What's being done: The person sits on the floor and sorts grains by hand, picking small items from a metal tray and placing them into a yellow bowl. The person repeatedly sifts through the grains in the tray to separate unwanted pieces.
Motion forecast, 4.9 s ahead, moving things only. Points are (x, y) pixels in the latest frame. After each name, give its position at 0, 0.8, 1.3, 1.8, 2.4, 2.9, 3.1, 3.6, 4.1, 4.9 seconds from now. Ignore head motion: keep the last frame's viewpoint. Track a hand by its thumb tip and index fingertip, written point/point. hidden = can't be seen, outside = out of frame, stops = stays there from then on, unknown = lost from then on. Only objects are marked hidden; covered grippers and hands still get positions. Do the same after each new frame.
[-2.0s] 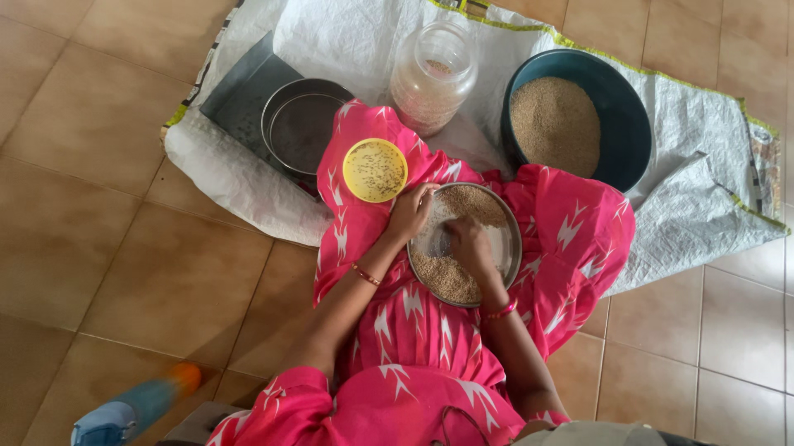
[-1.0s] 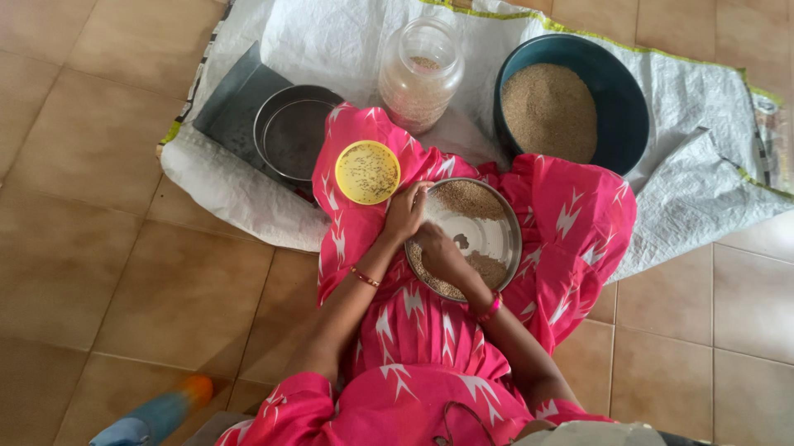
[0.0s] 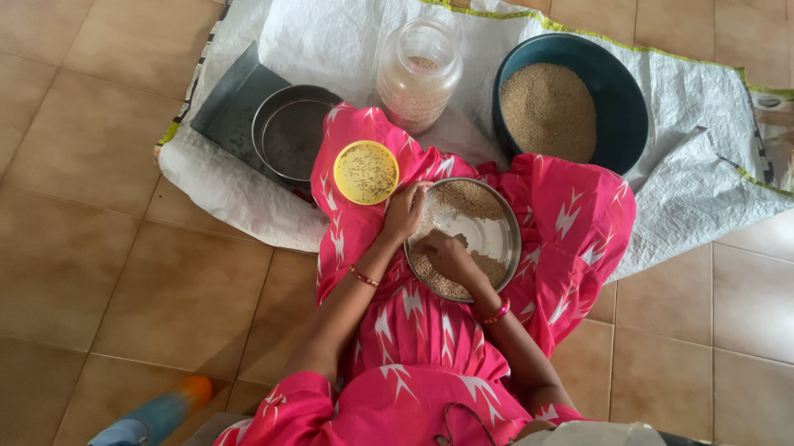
right hand: (427, 247)/(414, 247) (451, 215)/(444, 215) (450, 223)/(446, 220) (452, 222)/(447, 229) (440, 225)/(441, 220) (443, 203)/(445, 205) (439, 192)/(442, 194) (437, 221)/(437, 219) (432, 202)/(433, 201) (451, 226)/(431, 216)

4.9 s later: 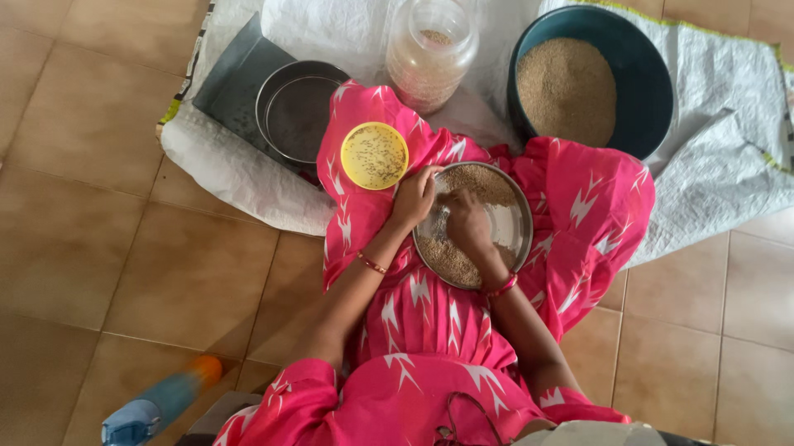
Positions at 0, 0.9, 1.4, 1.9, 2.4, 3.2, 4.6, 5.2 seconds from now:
right hand: (461, 212)/(441, 202) (458, 233)/(440, 230) (463, 226)/(450, 229) (470, 215)/(465, 211) (453, 224)/(457, 224) (440, 162)/(435, 163) (451, 214)/(434, 199) (460, 228)/(452, 230)

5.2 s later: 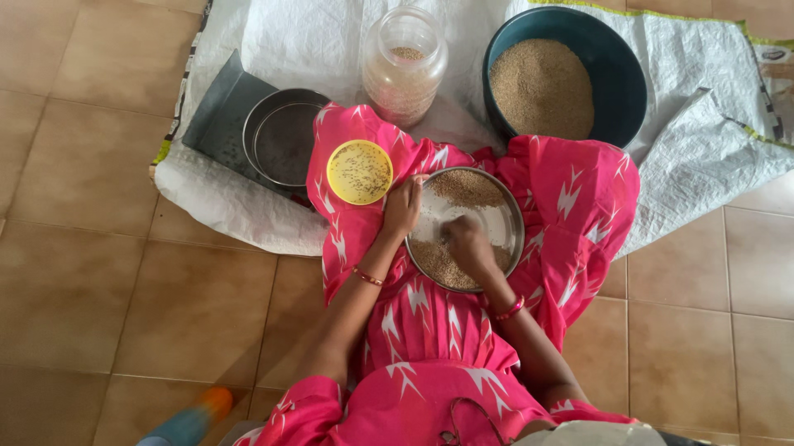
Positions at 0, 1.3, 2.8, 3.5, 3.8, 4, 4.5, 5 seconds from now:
right hand: (451, 233)/(443, 235) (434, 227)/(418, 229) (452, 213)/(433, 203) (445, 245)/(424, 244) (453, 228)/(444, 227) (442, 229)/(431, 229) (468, 210)/(460, 203) (461, 217)/(455, 214)

